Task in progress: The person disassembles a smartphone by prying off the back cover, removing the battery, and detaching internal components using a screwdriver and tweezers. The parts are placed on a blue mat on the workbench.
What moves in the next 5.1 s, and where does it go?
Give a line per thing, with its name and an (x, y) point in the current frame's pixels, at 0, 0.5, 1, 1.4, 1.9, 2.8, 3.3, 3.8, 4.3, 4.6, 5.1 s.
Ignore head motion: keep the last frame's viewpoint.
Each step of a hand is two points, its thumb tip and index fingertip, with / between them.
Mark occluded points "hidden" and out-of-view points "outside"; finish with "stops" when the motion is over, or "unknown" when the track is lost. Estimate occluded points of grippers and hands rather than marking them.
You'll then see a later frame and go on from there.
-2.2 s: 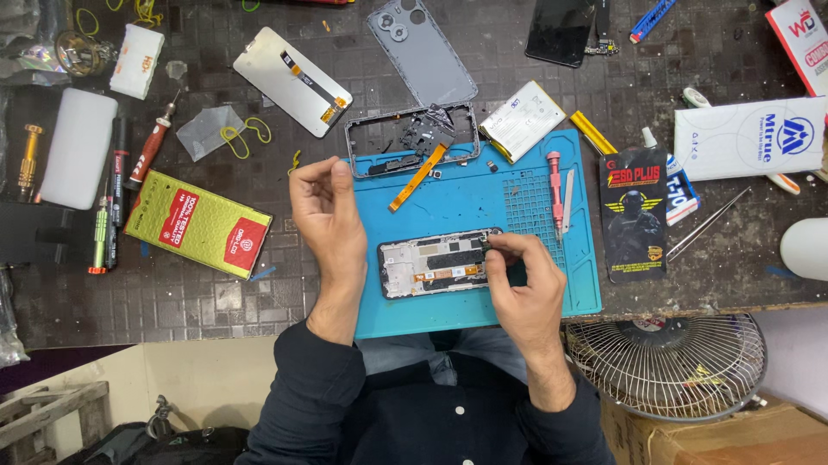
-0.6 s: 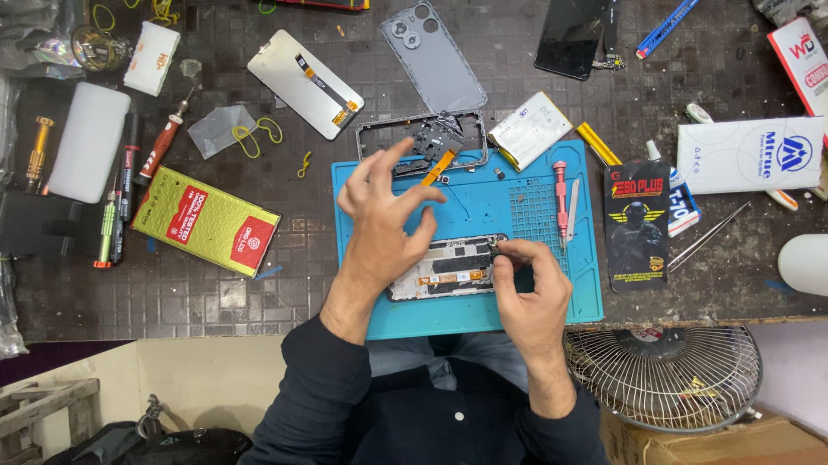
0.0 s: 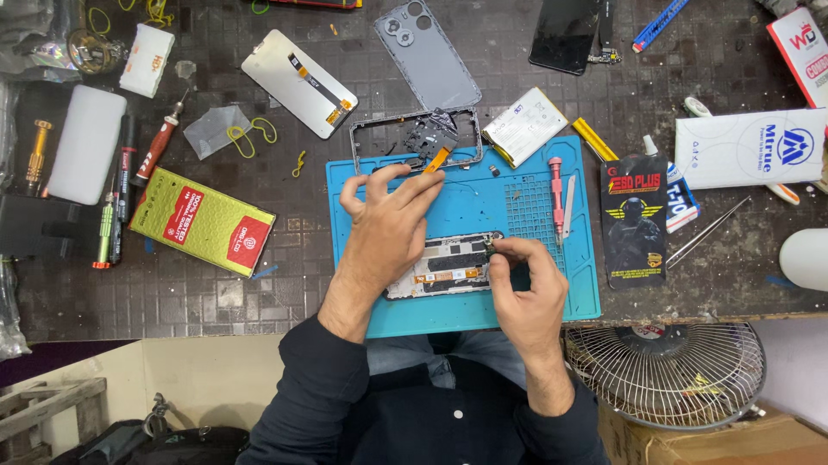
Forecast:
phone chassis with display assembly: (446, 266) (446, 266) (446, 266) (446, 266) (446, 266) (450, 279) (433, 272) (338, 272) (330, 283) (336, 283) (342, 278)
flat metal pry blade: (568, 205) (568, 205) (568, 205) (568, 205) (568, 205) (568, 205) (565, 189) hidden hidden hidden (398, 164)
small dark circuit board: (490, 248) (490, 244) (501, 156) stops
orange flex ribbon cable: (435, 163) (433, 161) (421, 162) (408, 152) (421, 173) stops
left hand: (418, 216)/(439, 182) (410, 202)/(421, 180) (413, 207)/(425, 193) (413, 202)/(421, 172) (456, 278)/(440, 226) (457, 292)/(428, 260) (410, 263)/(423, 241) (315, 286)/(332, 219) (298, 300)/(311, 236) (304, 291)/(323, 235) (310, 286)/(331, 230)
right hand: (495, 257)/(500, 245) (498, 253)/(503, 241) (509, 173)/(517, 161) (533, 191)/(540, 179) (550, 248)/(568, 234) (569, 224)/(579, 213) (563, 206)/(576, 201) (587, 196)/(593, 197) (484, 195)/(502, 176) (390, 200)/(397, 184) (398, 170)/(407, 165)

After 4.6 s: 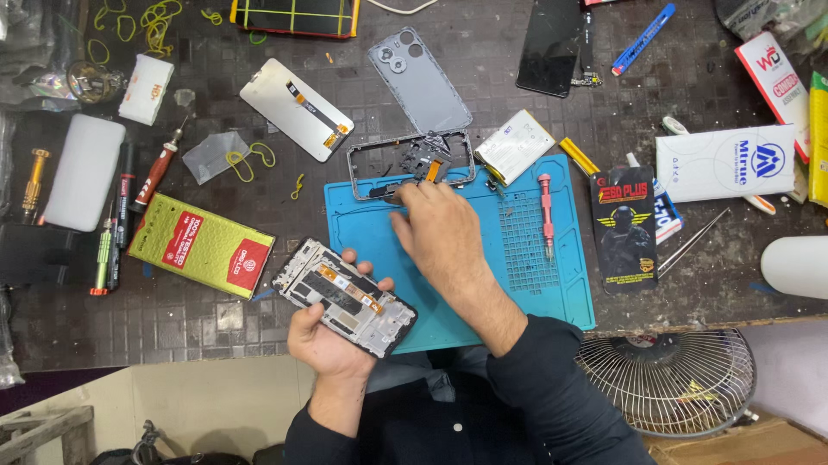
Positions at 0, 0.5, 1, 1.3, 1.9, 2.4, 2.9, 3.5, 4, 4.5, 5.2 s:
phone chassis with display assembly: (344, 298) (350, 294) (353, 291) (372, 290) (433, 288) (446, 289) stops
flat metal pry blade: hidden (404, 182) (471, 196) (500, 250) (500, 278) hidden hidden hidden (482, 272) stops
left hand: (314, 307)/(330, 252) (319, 302)/(337, 247) (321, 298)/(343, 246) (329, 288)/(351, 245) (422, 357)/(421, 368) (471, 322)/(450, 260) (467, 308)/(451, 258) (453, 282)/(453, 260) (453, 266)/(452, 254) (446, 275)/(452, 262) (430, 276)/(452, 263)
right hand: (394, 217)/(401, 201) (401, 188)/(410, 183) (467, 201)/(485, 187) (505, 258)/(505, 253) (512, 289)/(506, 273) (491, 292)/(499, 285) (488, 290)/(499, 282) (497, 282)/(494, 277) (496, 284)/(491, 267) stops

